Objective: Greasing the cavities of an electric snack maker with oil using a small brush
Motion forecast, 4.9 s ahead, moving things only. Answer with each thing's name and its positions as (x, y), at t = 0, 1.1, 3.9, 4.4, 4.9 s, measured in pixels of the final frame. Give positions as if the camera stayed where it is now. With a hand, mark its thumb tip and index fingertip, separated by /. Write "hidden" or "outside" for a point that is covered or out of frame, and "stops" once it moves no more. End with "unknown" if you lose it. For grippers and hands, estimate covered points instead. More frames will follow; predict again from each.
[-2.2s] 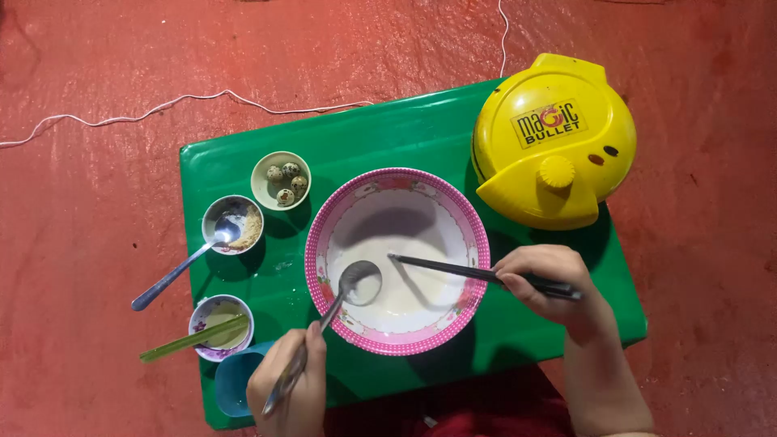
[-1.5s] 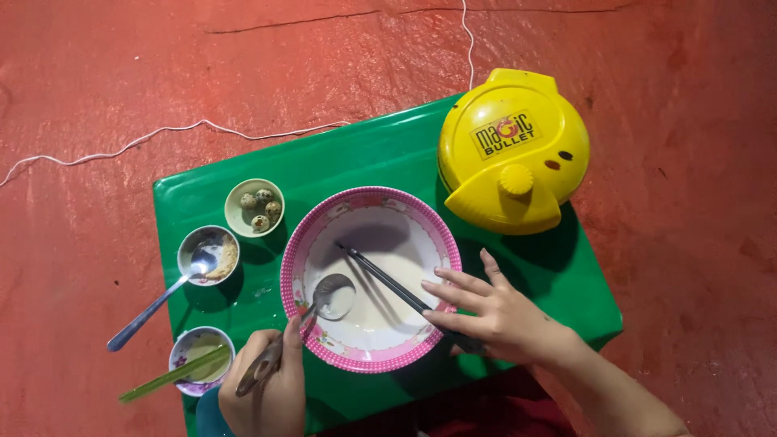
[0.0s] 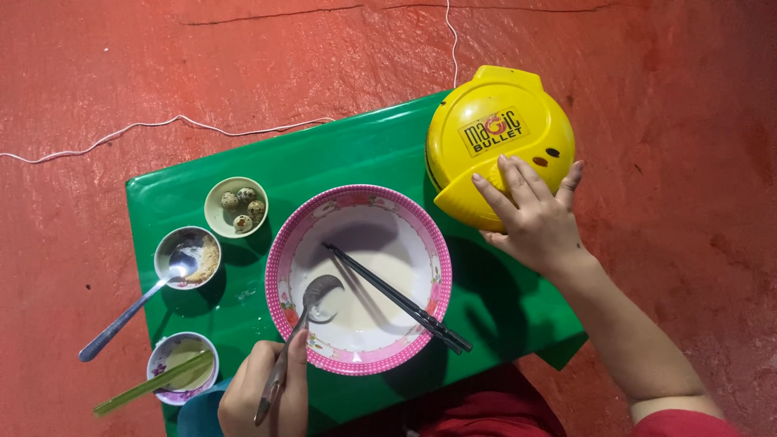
metal ladle: (296, 330) (296, 326) (272, 327) stops
yellow snack maker lid: (500, 148) (508, 119) (542, 32) stops
left hand: (307, 336)/(292, 372) (306, 329)/(293, 361) outside (160, 401)/(165, 391) (163, 395)/(172, 391)
right hand: (484, 236)/(474, 180) (530, 190)/(511, 99) unknown

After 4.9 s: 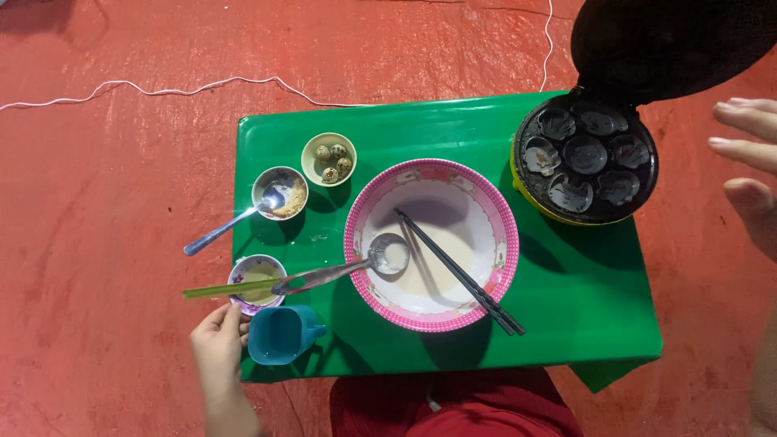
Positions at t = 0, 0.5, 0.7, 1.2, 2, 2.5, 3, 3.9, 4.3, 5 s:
small purple floral oil bowl: (257, 284) (221, 289) (211, 310) (421, 325) (596, 301) (578, 291) (591, 294) (584, 289) (581, 283) (571, 270)
green stalk brush: (232, 289) (191, 294) (171, 311) (381, 295) (576, 270) (564, 264) (578, 266) (570, 256) (621, 234) (667, 281)
left hand: (237, 303)/(244, 303) (199, 313)/(206, 311) (178, 333)/(184, 330) (377, 323)/(384, 321) (570, 284)/(572, 304) (566, 289)/(550, 263) (574, 348)/(559, 310) (569, 304)/(567, 285) (565, 302)/(566, 284) (560, 291)/(556, 269)

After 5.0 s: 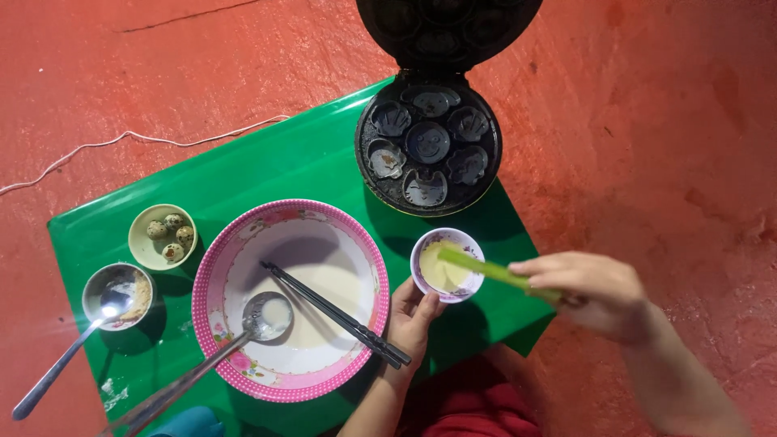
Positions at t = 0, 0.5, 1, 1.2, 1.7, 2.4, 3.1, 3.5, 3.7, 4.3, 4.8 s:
green stalk brush: (500, 274) (448, 216) (440, 209) (454, 212) (447, 208) (491, 247) (468, 185) (459, 176) (453, 191) (452, 211) (504, 259)
right hand: (533, 295)/(526, 286) (484, 240)/(471, 231) (481, 234)/(465, 228) (497, 232)/(482, 227) (472, 242)/(459, 234) (512, 234)/(506, 228) (494, 173)/(491, 178) (482, 172)/(480, 168) (478, 201)/(471, 189) (500, 231)/(477, 223) (527, 266)/(523, 256)

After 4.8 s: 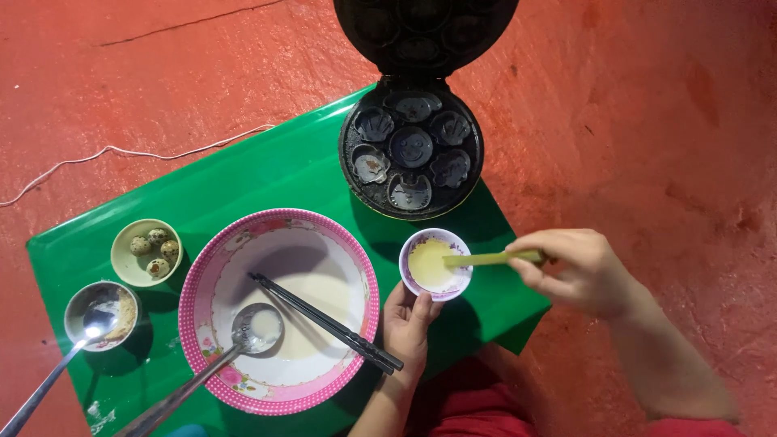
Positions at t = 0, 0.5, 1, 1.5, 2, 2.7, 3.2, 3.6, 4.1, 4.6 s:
green stalk brush: (492, 259) (500, 239) (484, 190) (471, 183) (463, 188) (467, 184) (515, 203) (500, 253) (488, 256) (466, 306)
right hand: (515, 264)/(510, 254) (535, 229)/(527, 228) (509, 207)/(501, 198) (511, 209)/(485, 204) (500, 212)/(477, 205) (481, 220)/(477, 212) (542, 204)/(531, 198) (528, 244)/(517, 244) (518, 236)/(510, 248) (490, 340)/(473, 323)

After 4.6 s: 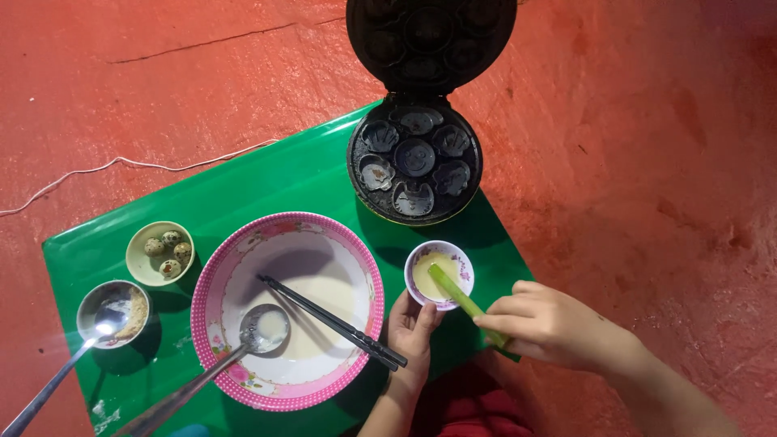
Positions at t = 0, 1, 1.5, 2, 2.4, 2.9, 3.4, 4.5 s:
green stalk brush: (467, 305) (502, 184) (470, 163) (471, 160) (514, 201) (468, 303) (496, 260) (463, 158)
left hand: (434, 303)/(429, 281) (432, 300)/(427, 277) (432, 302)/(428, 278) (432, 302)/(427, 278) (431, 299)/(425, 275) (429, 297)/(423, 276) (427, 299)/(421, 275) (426, 298)/(414, 272)
right hand: (490, 337)/(474, 320) (517, 212)/(516, 194) (488, 186)/(479, 176) (487, 184)/(477, 175) (532, 213)/(524, 203) (503, 324)/(481, 321) (530, 288)/(516, 267) (488, 179)/(475, 170)

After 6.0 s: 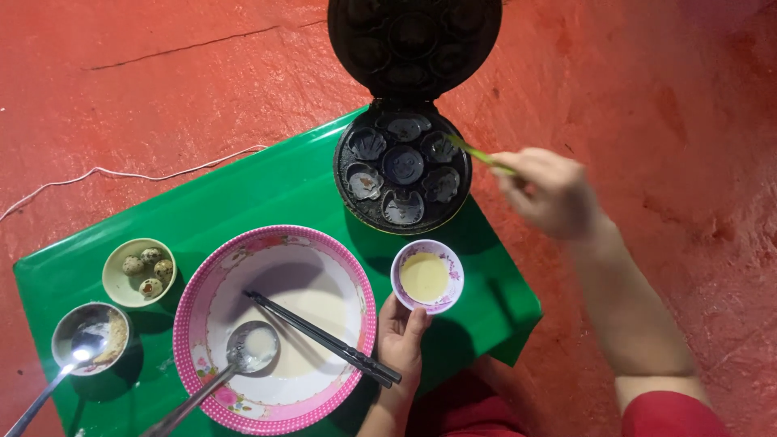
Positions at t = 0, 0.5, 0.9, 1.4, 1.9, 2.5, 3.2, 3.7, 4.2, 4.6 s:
green stalk brush: (481, 155) (462, 301) (461, 302) (402, 193) (393, 202) (394, 200) (397, 188) (388, 201) (380, 199) (396, 174)
right hand: (497, 174)/(490, 165) (504, 331)/(485, 319) (506, 334)/(485, 325) (434, 215)/(420, 202) (420, 220)/(405, 209) (424, 210)/(402, 206) (433, 193)/(407, 191) (411, 225)/(404, 218) (415, 213)/(393, 209) (412, 175)/(407, 171)

